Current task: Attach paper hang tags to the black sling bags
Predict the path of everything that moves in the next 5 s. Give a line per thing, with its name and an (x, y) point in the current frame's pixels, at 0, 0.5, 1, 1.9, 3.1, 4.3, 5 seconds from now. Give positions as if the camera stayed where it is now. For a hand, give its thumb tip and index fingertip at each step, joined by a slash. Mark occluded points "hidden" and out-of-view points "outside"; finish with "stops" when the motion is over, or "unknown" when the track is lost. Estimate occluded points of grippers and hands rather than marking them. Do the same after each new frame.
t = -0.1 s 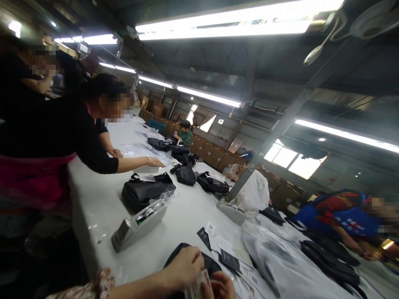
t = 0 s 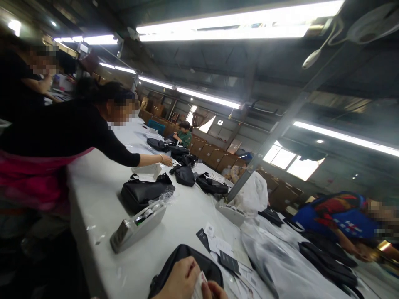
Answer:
small white tag with red logo: (199, 287) (197, 284) (194, 281) outside (196, 288) outside hidden
left hand: (198, 263)/(198, 274) (195, 262)/(195, 273) (200, 258)/(199, 255) (200, 280)/(197, 289) (196, 281)/(190, 292) unknown

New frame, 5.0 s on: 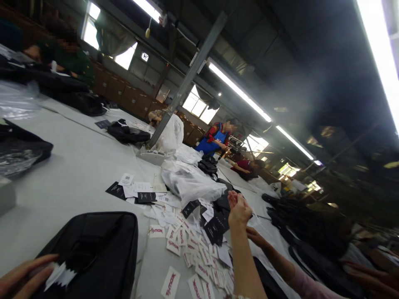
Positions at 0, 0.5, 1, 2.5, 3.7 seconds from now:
black and white hang tag bundle: hidden (161, 278) outside outside (95, 285)
right hand: (238, 191)/(228, 192) (170, 244)/(169, 237) (104, 257)/(97, 264) (60, 230)/(57, 231) (92, 265)/(82, 273)

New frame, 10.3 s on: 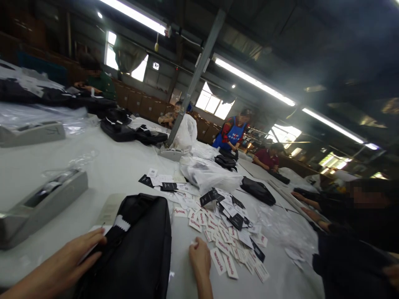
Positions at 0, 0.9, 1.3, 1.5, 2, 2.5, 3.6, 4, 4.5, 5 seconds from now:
black sling bag: (130, 252) (126, 253) (128, 244) (126, 241) (122, 240) stops
small white tag with red logo: hidden hidden hidden hidden hidden (137, 227) (136, 217) (138, 215) (139, 206) (137, 205)
left hand: (95, 253)/(104, 240) (137, 205)/(139, 201) (141, 205)/(143, 191) (142, 204)/(144, 191) (136, 193)/(137, 194) (140, 197)/(139, 201) (138, 199)/(138, 202) (133, 193)/(134, 197) (142, 194)/(140, 197) (135, 186)/(131, 192)
right hand: (195, 243)/(193, 242) (169, 223)/(167, 225) (165, 212)/(160, 215) (159, 208)/(155, 210) (153, 200)/(150, 201) (139, 213)/(141, 206) (138, 210)/(138, 208) (147, 208)/(145, 207) (141, 196)/(140, 197) (147, 197)/(144, 200)

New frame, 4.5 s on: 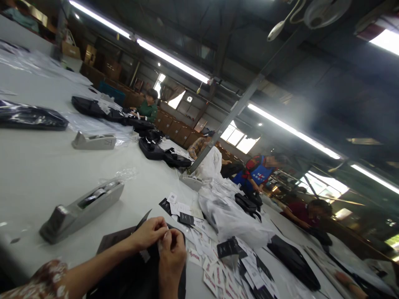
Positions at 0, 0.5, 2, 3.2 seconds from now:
small white tag with red logo: (165, 241) (163, 239) (173, 233) (168, 234)
left hand: (169, 228)/(166, 230) (165, 217)/(160, 221) (172, 235)/(166, 241) (169, 235)/(164, 241)
right hand: (170, 230)/(167, 231) (174, 233)/(169, 235) (174, 238)/(170, 236) (166, 238)/(164, 235)

